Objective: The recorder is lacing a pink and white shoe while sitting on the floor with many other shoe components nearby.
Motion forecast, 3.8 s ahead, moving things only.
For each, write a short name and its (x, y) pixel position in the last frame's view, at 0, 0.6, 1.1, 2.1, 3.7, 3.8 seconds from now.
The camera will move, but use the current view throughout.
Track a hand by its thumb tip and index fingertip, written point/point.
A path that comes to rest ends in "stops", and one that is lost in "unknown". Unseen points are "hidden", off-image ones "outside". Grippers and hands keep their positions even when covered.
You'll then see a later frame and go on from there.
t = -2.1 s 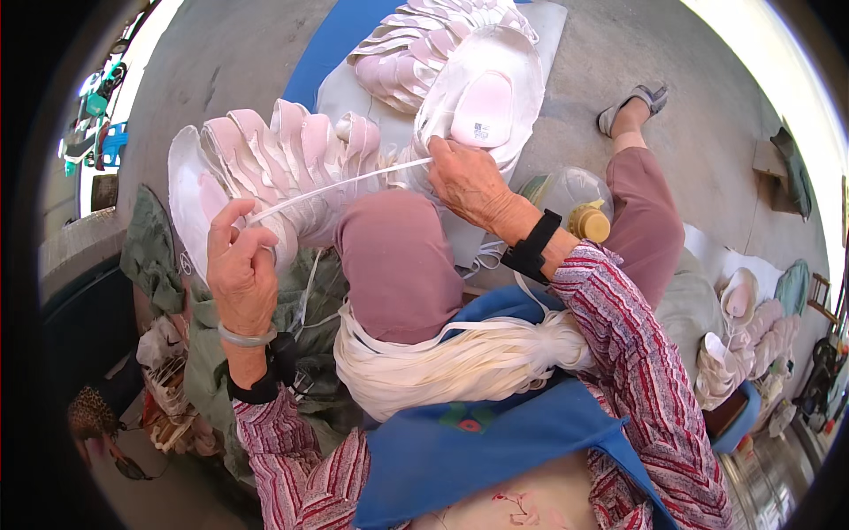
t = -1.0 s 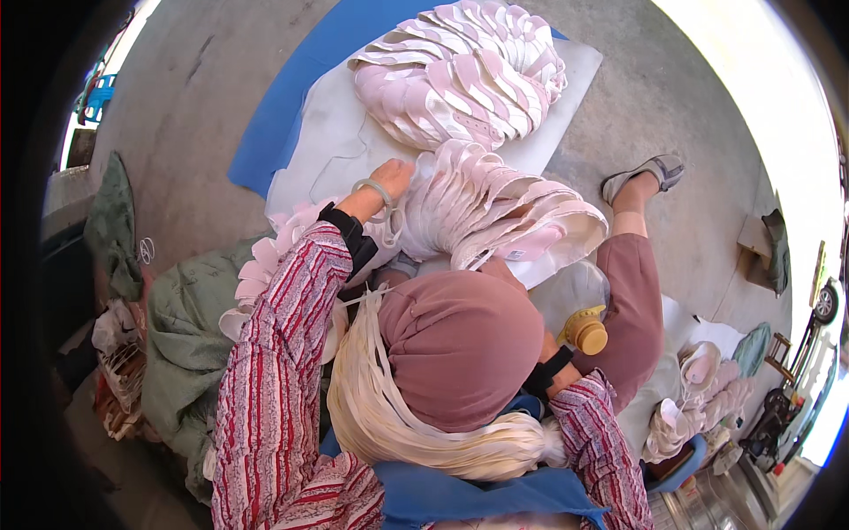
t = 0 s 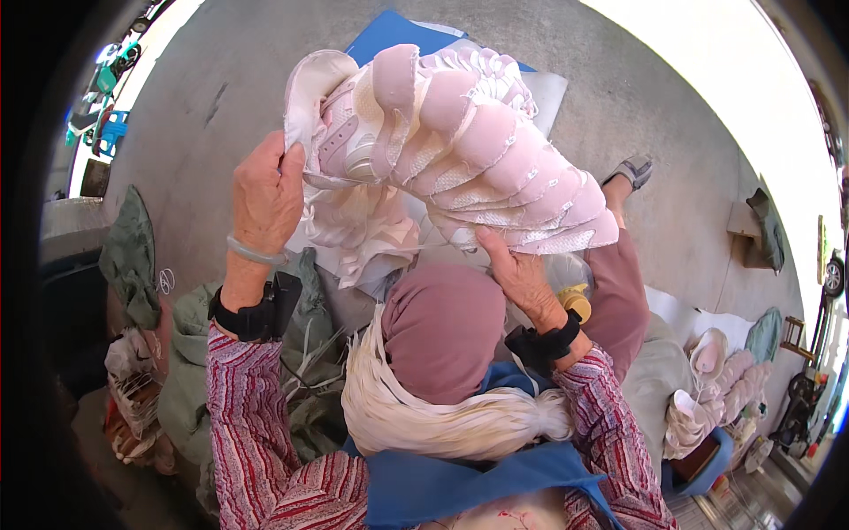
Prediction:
stack of unlaced pink and white shoe uppers: (451, 152) (575, 202) (582, 297) (538, 247) (520, 282) (525, 279)
left hand: (304, 142)/(298, 145) (364, 312)/(356, 313) (466, 430)/(471, 420) (400, 305)/(400, 210) (407, 435)/(403, 368) (420, 433)/(416, 366)
right hand: (480, 233)/(483, 212) (607, 249)/(604, 208) (599, 303)/(589, 278) (630, 303)/(615, 279) (613, 257)/(590, 235) (611, 254)/(587, 234)

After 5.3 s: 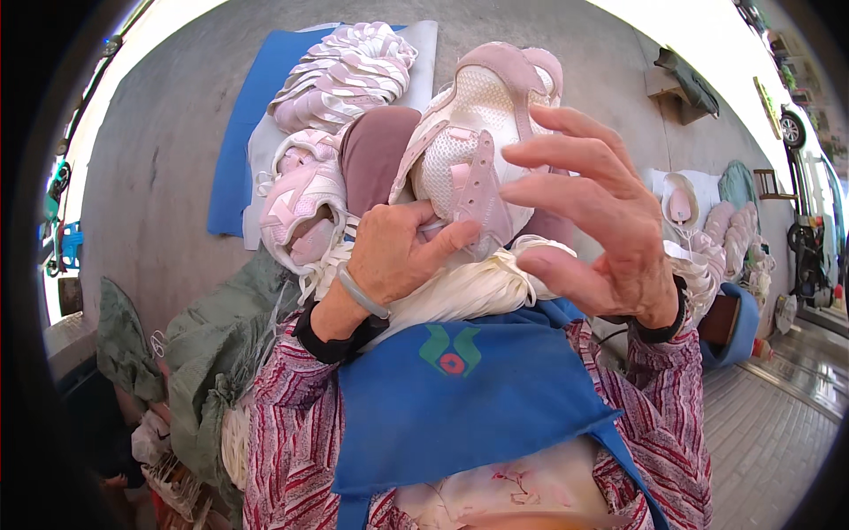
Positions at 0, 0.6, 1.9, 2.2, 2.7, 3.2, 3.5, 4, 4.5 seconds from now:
stack of unlaced pink and white shoe uppers: (478, 146) (485, 158) (491, 138) (488, 124) (499, 137) (511, 137) (510, 140) (502, 137) (524, 142)
left hand: (483, 230)/(436, 236) (453, 240)/(433, 240) (441, 155)/(428, 153) (450, 169)/(432, 169) (441, 181)/(426, 172) (502, 228)/(495, 130) (506, 214)/(504, 132) (489, 231)/(497, 137) (472, 173)/(471, 112)
right hand: (517, 246)/(519, 185) (484, 160)/(482, 108) (512, 199)/(483, 142) (474, 204)/(455, 158) (523, 198)/(541, 151) (522, 212)/(541, 165) (532, 214)/(547, 164) (521, 217)/(536, 163) (524, 224)/(545, 166)

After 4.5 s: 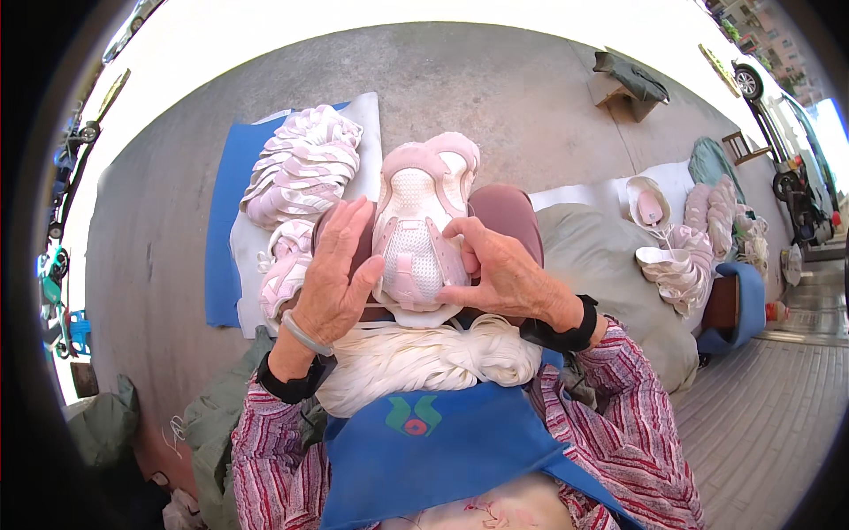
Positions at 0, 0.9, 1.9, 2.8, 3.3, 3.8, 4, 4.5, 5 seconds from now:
bundle of white shoelaces: (424, 360) (435, 358) (470, 354) (453, 356) (448, 356) (466, 343) (451, 339) (447, 354) (447, 354)
single white shoelace: hidden hidden hidden hidden (572, 353) (608, 321) (672, 337) (586, 240) (458, 284)
left hand: (384, 266)/(370, 211) (420, 349)/(424, 332) (508, 372)/(527, 328) (517, 478)/(544, 477) (526, 483)/(572, 472) (504, 377)/(555, 332) (514, 377)/(561, 332) (539, 330)/(541, 258) (382, 164)/(412, 209)
right hand: (444, 295)/(450, 236) (502, 373)/(490, 336) (582, 332)/(577, 324) (577, 349)/(578, 344) (578, 361)/(578, 356) (646, 301)/(649, 302) (771, 308)/(765, 308) (597, 187)/(565, 189) (469, 333)/(453, 313)

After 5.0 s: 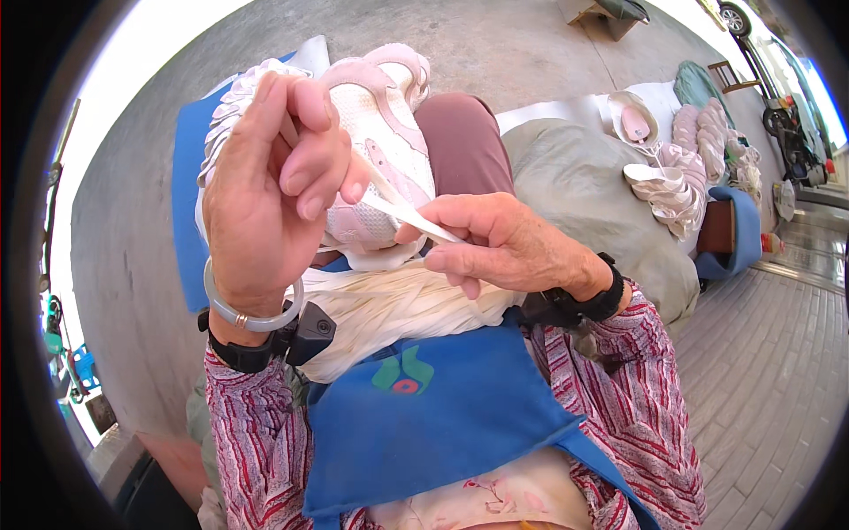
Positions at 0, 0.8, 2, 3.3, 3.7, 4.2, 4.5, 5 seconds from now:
single white shoelace: (398, 209) (368, 168) (355, 157) (366, 162) (388, 155) (366, 174) (369, 180) (366, 159)
left hand: (269, 77)/(308, 120) (126, 165)/(144, 194) (362, 187)/(323, 170) (172, 243)/(163, 244) (354, 169)/(353, 151) (238, 186)/(247, 185) (320, 238)/(309, 195) (375, 248)/(390, 198)
right hand: (427, 272)/(408, 248) (663, 159)/(660, 180) (430, 183)/(410, 113) (504, 137)/(480, 127) (515, 206)/(493, 195) (488, 145)/(488, 136) (457, 154)/(457, 138) (426, 218)/(429, 184)

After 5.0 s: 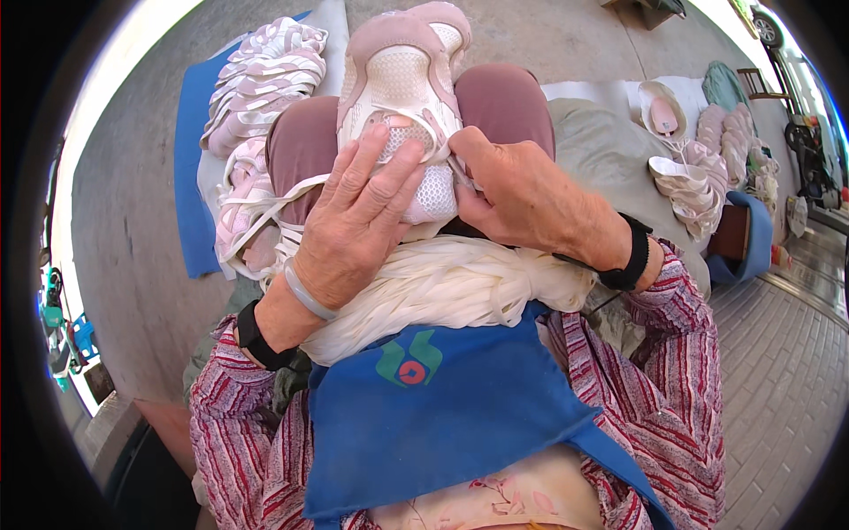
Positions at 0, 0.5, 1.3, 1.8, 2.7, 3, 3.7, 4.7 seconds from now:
stack of unlaced pink and white shoe uppers: (402, 113) (405, 121) (412, 115) (417, 117) (421, 116) (421, 114) (414, 107) (403, 101)
single white shoelace: (398, 122) (401, 174) (411, 176) (416, 179) (416, 185) (421, 189) (418, 184) (413, 173)
left hand: (400, 219)/(422, 167) (286, 165)/(286, 131) (400, 138)/(387, 130) (399, 136)/(386, 119) (373, 142)/(361, 129) (400, 151)/(389, 139) (399, 159)/(388, 134) (379, 134)/(371, 122)
right hand: (458, 191)/(465, 155) (505, 115)/(495, 109) (446, 127)/(459, 120) (453, 122)/(465, 120) (452, 129)/(467, 126) (455, 133)/(467, 130) (426, 134)/(421, 118) (424, 128)/(428, 120)

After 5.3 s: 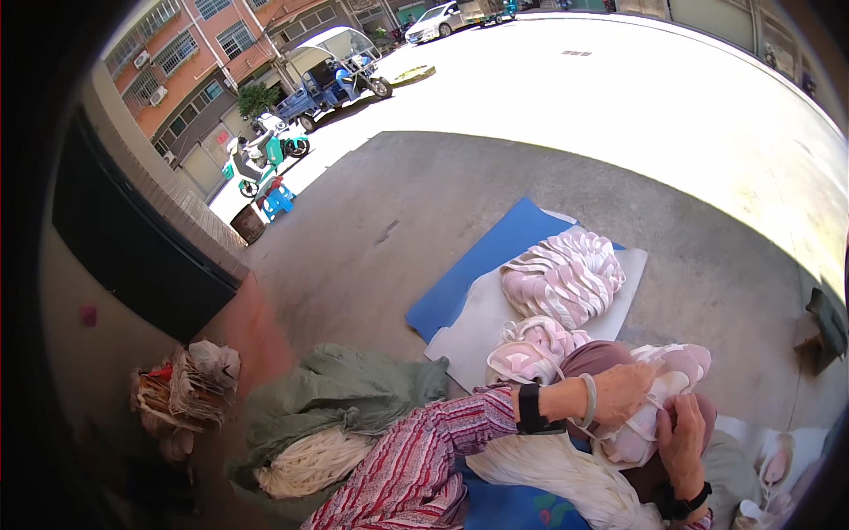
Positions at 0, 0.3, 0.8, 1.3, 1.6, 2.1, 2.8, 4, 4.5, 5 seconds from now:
single white shoelace: (639, 421) (628, 398) (607, 400) (627, 407) (637, 403) (644, 404) (650, 400) (562, 341) (551, 357) (539, 374)
left hand: (638, 401)/(647, 383) (631, 385)/(629, 380) (612, 352)/(622, 347) (621, 383)/(634, 382) (630, 387)/(640, 385) (635, 394)/(638, 399) (639, 403)/(639, 409) (440, 233)/(450, 234) unknown
right hand: (666, 415)/(672, 410) (632, 413)/(638, 399) (608, 439)/(605, 437) (647, 396)/(642, 394) (655, 401)/(649, 396) (657, 406)/(654, 403) (649, 409)/(652, 398) outside outside (663, 431)/(663, 426)

